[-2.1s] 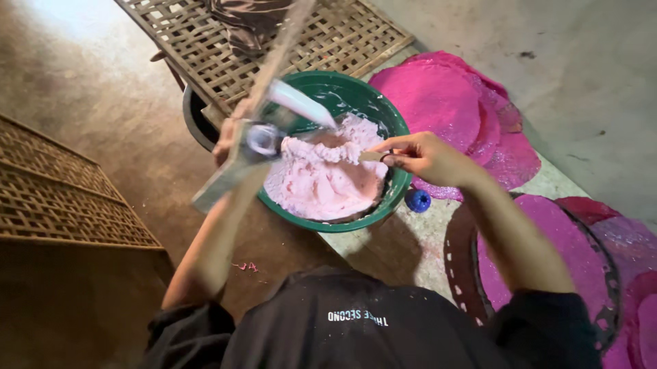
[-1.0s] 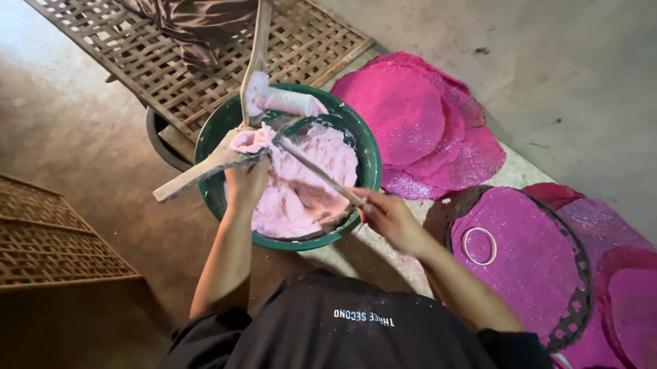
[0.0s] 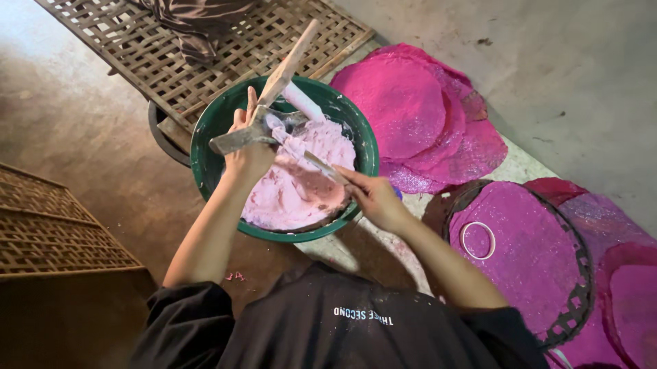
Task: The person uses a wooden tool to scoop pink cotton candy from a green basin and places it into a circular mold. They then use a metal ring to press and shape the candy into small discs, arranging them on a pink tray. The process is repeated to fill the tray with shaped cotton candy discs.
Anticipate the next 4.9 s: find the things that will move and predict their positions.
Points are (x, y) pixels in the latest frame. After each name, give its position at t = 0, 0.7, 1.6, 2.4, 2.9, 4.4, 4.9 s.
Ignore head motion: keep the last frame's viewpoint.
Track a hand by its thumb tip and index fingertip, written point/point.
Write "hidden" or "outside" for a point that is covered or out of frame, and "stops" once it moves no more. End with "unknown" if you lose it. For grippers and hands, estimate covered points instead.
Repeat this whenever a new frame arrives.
wooden lever press with brass nozzle: (262, 123) (275, 133) (190, 112) (449, 274) (523, 302) (522, 242) (526, 252)
thin wooden spatula: (328, 171) (337, 151) (323, 146) (312, 174) stops
left hand: (275, 138)/(250, 87) (294, 147)/(264, 94) (220, 134)/(215, 123) (431, 282)/(440, 264) (506, 333)/(525, 314) (497, 183)/(506, 192) (496, 193)/(504, 199)
right hand: (344, 186)/(334, 165) (346, 170)/(337, 151) (368, 171)/(351, 144) (510, 329)/(543, 310) outside/(545, 313) (550, 278)/(536, 304) (556, 282)/(543, 316)

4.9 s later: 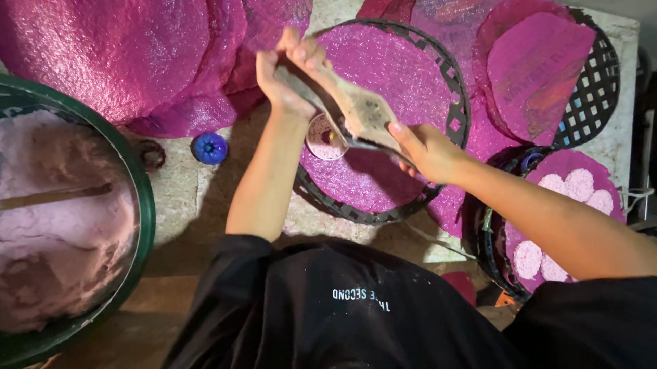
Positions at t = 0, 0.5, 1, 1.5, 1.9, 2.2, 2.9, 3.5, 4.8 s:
wooden lever press with brass nozzle: (347, 108) (335, 97) (447, 113) (481, 150) (483, 147) (479, 145) (336, 114) (335, 106) outside
small ring mold: (327, 137) (327, 137) (328, 141) (332, 86) (323, 111) (327, 129) (305, 126) stops
black basket tray with pink liner: (378, 121) (378, 121) (378, 121) (369, 131) (377, 122) (354, 112) stops
left hand: (271, 48)/(284, 52) (251, 33)/(282, 28) (332, 170)/(332, 101) (276, 95)/(281, 67) (318, 137)/(320, 125) (322, 156)/(325, 152) (230, 57)/(269, 73) (251, 52)/(276, 71) outside
right hand: (391, 125)/(399, 163) (385, 127)/(375, 147) (481, 177)/(426, 146) (503, 213)/(456, 165) (503, 203)/(453, 168) (498, 207)/(450, 167) (379, 117)/(393, 154) (377, 116)/(388, 134) outside

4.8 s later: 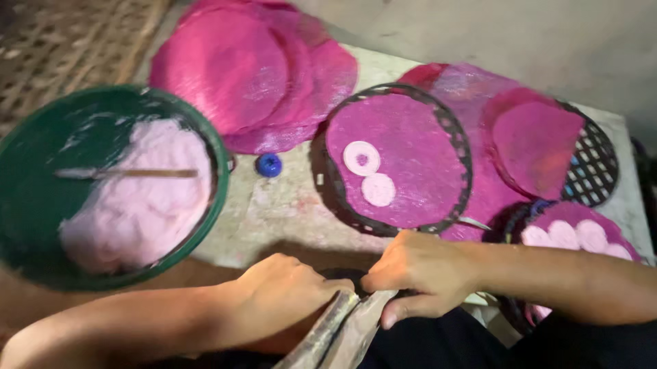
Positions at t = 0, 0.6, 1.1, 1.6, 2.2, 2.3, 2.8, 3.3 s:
wooden lever press with brass nozzle: (344, 328) (145, 224) outside outside outside (1, 217) (138, 165) (149, 162)
thin wooden spatula: (128, 173) (128, 173) (141, 152) (146, 193) (181, 208) (186, 186) hidden hidden
left hand: (326, 302)/(341, 287) (127, 282)/(148, 261) (42, 222)/(13, 220) (40, 224)/outside (24, 213)/outside (33, 202)/outside (163, 172)/(137, 143) (173, 183)/(151, 148)
right hand: (388, 329)/(388, 293) (211, 142)/(201, 135) (154, 160)/(150, 151) (150, 208)/(136, 191) (190, 207)/(169, 205) (198, 182)/(180, 180) (178, 162)/(179, 154) (195, 180)/(192, 168)

